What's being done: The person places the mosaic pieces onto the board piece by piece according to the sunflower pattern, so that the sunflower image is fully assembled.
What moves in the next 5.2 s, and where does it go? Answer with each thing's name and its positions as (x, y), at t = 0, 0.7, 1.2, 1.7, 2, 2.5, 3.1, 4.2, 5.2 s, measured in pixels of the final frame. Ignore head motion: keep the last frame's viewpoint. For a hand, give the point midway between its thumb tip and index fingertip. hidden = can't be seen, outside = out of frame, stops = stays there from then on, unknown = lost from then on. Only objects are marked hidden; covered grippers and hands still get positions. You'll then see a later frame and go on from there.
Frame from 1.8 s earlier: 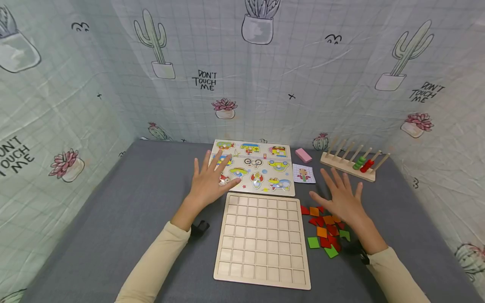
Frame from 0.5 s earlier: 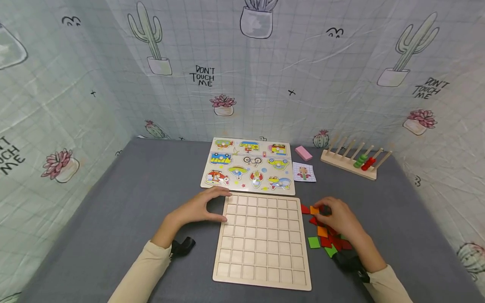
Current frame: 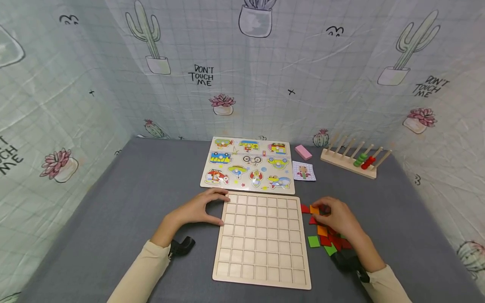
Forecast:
orange square tile: (314, 210) (315, 208) (305, 209) (288, 211) (275, 212) (264, 212) stops
right hand: (311, 213) (312, 210) (301, 212) (283, 214) (271, 214) (261, 215) (260, 214) (294, 211) (308, 224)

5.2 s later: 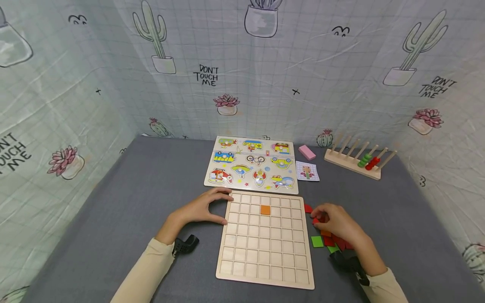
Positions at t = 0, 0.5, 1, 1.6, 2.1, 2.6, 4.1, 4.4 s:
red triangle tile: (315, 221) (315, 219) (304, 216) (283, 213) (276, 212) stops
right hand: (311, 224) (311, 223) (300, 220) (279, 217) (272, 215) (272, 213) (316, 211) (322, 212)

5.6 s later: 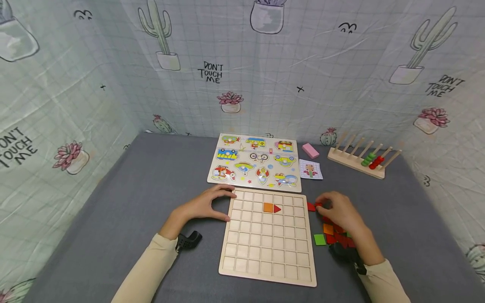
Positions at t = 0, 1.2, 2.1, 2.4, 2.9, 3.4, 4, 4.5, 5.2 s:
red triangle tile: (319, 205) (270, 207) (258, 207) stops
right hand: (315, 207) (268, 211) (254, 212) (255, 211) (261, 211) (283, 209) (314, 210) (334, 212) (340, 216)

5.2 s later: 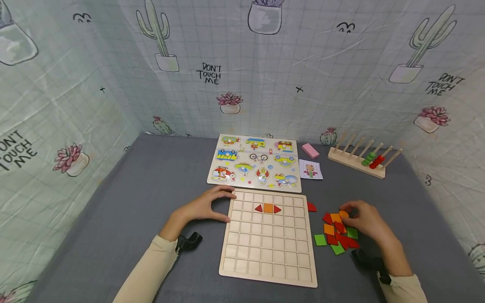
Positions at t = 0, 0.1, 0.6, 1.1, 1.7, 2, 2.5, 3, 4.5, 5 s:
orange round tile: (344, 215) (344, 215) (343, 211) (324, 214) (297, 218) (283, 219) (272, 219) (269, 218) stops
right hand: (341, 216) (340, 216) (338, 214) (320, 217) (292, 220) (278, 223) (268, 224) (267, 222) (316, 216) (325, 230)

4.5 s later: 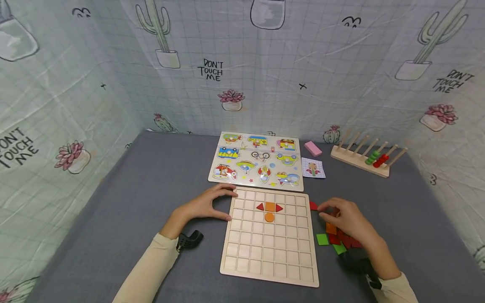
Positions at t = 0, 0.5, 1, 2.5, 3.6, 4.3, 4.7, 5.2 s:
orange square tile: (331, 229) (331, 228) (330, 224) (297, 223) (280, 219) stops
right hand: (318, 215) (327, 229) (325, 227) (292, 227) (279, 223) (293, 219) (316, 214) (336, 215)

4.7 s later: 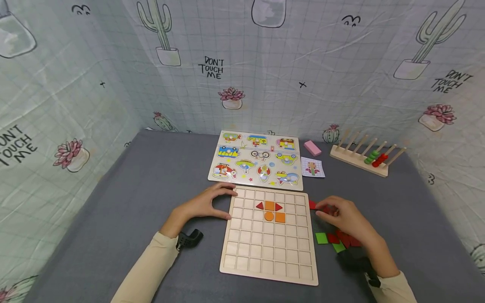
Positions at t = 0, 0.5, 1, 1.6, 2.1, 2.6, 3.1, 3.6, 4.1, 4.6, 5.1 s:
orange square tile: (338, 215) (338, 215) (337, 216) (336, 217) (335, 215) (333, 213) (336, 211) (333, 209) (309, 211) (284, 214) (265, 215)
right hand: (316, 213) (335, 214) (336, 218) (334, 219) (331, 218) (330, 216) (332, 213) (330, 212) (305, 213) (280, 215) (260, 218)

